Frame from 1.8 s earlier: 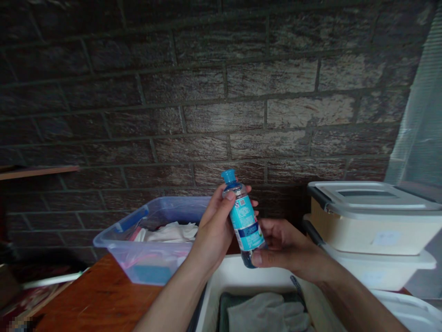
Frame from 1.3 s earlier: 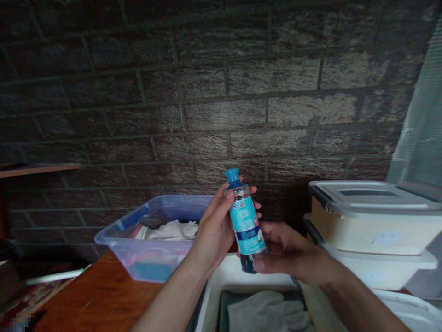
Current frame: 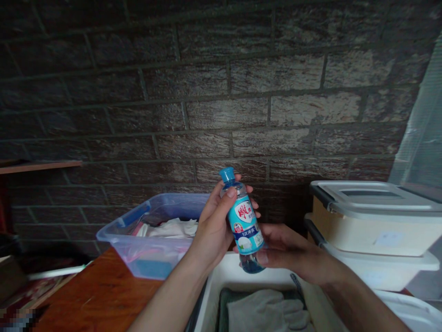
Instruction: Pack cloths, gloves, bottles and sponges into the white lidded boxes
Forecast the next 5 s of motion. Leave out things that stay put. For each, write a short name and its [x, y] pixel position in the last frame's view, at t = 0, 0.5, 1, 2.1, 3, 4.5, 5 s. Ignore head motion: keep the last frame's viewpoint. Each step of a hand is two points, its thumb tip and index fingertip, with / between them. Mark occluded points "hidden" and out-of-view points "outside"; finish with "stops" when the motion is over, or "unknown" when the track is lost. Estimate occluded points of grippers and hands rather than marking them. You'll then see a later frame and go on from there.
small blue detergent bottle: [244, 222] [246, 226] [244, 224] [242, 226] [240, 224] [250, 242] [262, 253]
left hand: [239, 187]/[241, 177] [246, 189]/[243, 180] [242, 188]/[242, 181] [244, 191]/[239, 178] [237, 187]/[236, 178] [262, 208]/[255, 189] [268, 214]/[266, 191]
right hand: [257, 265]/[240, 249] [252, 276]/[240, 244] [252, 267]/[239, 240] [255, 265]/[240, 245] [257, 263]/[242, 250] [255, 271]/[247, 258] [264, 271]/[250, 235]

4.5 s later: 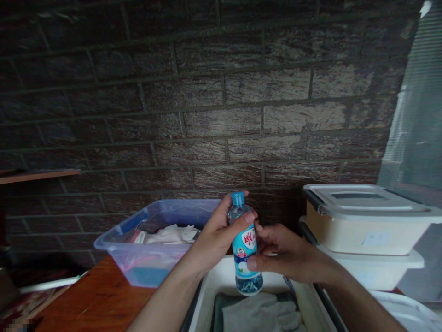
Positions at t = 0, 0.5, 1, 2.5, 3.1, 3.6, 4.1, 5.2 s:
small blue detergent bottle: [244, 245] [250, 254] [253, 235] [262, 294] [261, 298] [261, 294] stops
left hand: [254, 213]/[249, 194] [260, 218]/[259, 197] [254, 264]/[254, 236] [240, 312]/[247, 305] [242, 294]/[245, 302] [234, 297]/[240, 304] [236, 293]/[242, 301] unknown
right hand: [249, 273]/[242, 261] [256, 272]/[244, 238] [264, 221]/[261, 222] [277, 313]/[276, 295] [278, 309]/[276, 300] [277, 305]/[274, 292] unknown

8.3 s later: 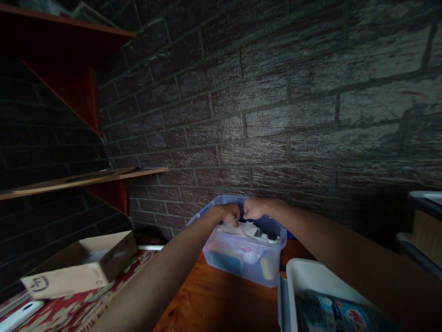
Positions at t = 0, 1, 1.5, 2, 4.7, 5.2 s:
yellow and green sponge: [267, 267] [267, 267] [267, 267] [267, 267] hidden [317, 204]
white cloth with pink trim: [240, 230] [240, 231] [239, 229] [238, 227] [238, 228] [234, 223]

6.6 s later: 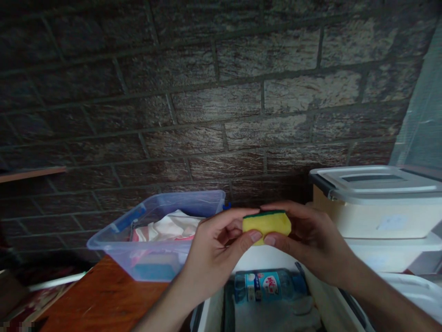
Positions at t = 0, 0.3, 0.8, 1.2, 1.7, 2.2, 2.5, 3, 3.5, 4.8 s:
yellow and green sponge: [267, 225] [261, 229] [266, 226] [267, 224] [264, 223] [273, 228] [278, 234] [266, 221] [263, 217] [257, 207]
left hand: [261, 236]/[261, 214] [254, 226]/[257, 211] [261, 236]/[258, 211] [264, 240]/[257, 208] [256, 230]/[252, 206] [264, 245]/[257, 212] [262, 241]/[259, 222] [259, 232]/[254, 205] [253, 218]/[249, 198] [253, 221]/[235, 213]
right hand: [270, 245]/[263, 211] [270, 253]/[261, 210] [271, 234]/[264, 215] [271, 234]/[264, 213] [279, 230]/[268, 207] [285, 238]/[266, 210] [293, 244]/[266, 211] [277, 242]/[269, 201] [278, 236]/[278, 207] [289, 216]/[275, 184]

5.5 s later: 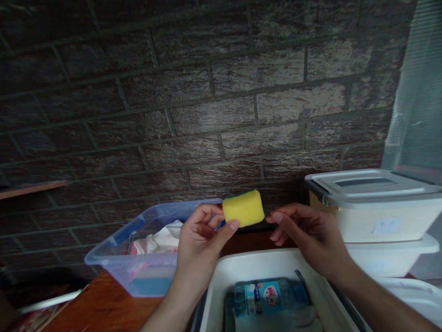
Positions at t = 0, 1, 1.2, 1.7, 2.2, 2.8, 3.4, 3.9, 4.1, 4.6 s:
yellow and green sponge: [243, 208] [264, 226] [258, 226] [265, 232] [266, 237] [271, 243] [270, 233] [272, 236] [272, 243] [265, 239]
left hand: [242, 221]/[226, 218] [255, 245]/[241, 222] [254, 238]/[237, 217] [253, 248]/[251, 214] [256, 246]/[257, 224] [256, 238]/[260, 231] [260, 247]/[256, 218] [263, 248]/[260, 229] [260, 241]/[257, 233] [265, 247]/[259, 228]
right hand: [276, 218]/[269, 220] [274, 236]/[265, 211] [273, 257]/[263, 207] [275, 256]/[266, 211] [269, 251]/[261, 218] [267, 240]/[260, 231] [266, 254]/[260, 213] [265, 241]/[257, 224] [270, 230]/[257, 225] [271, 235]/[259, 226]

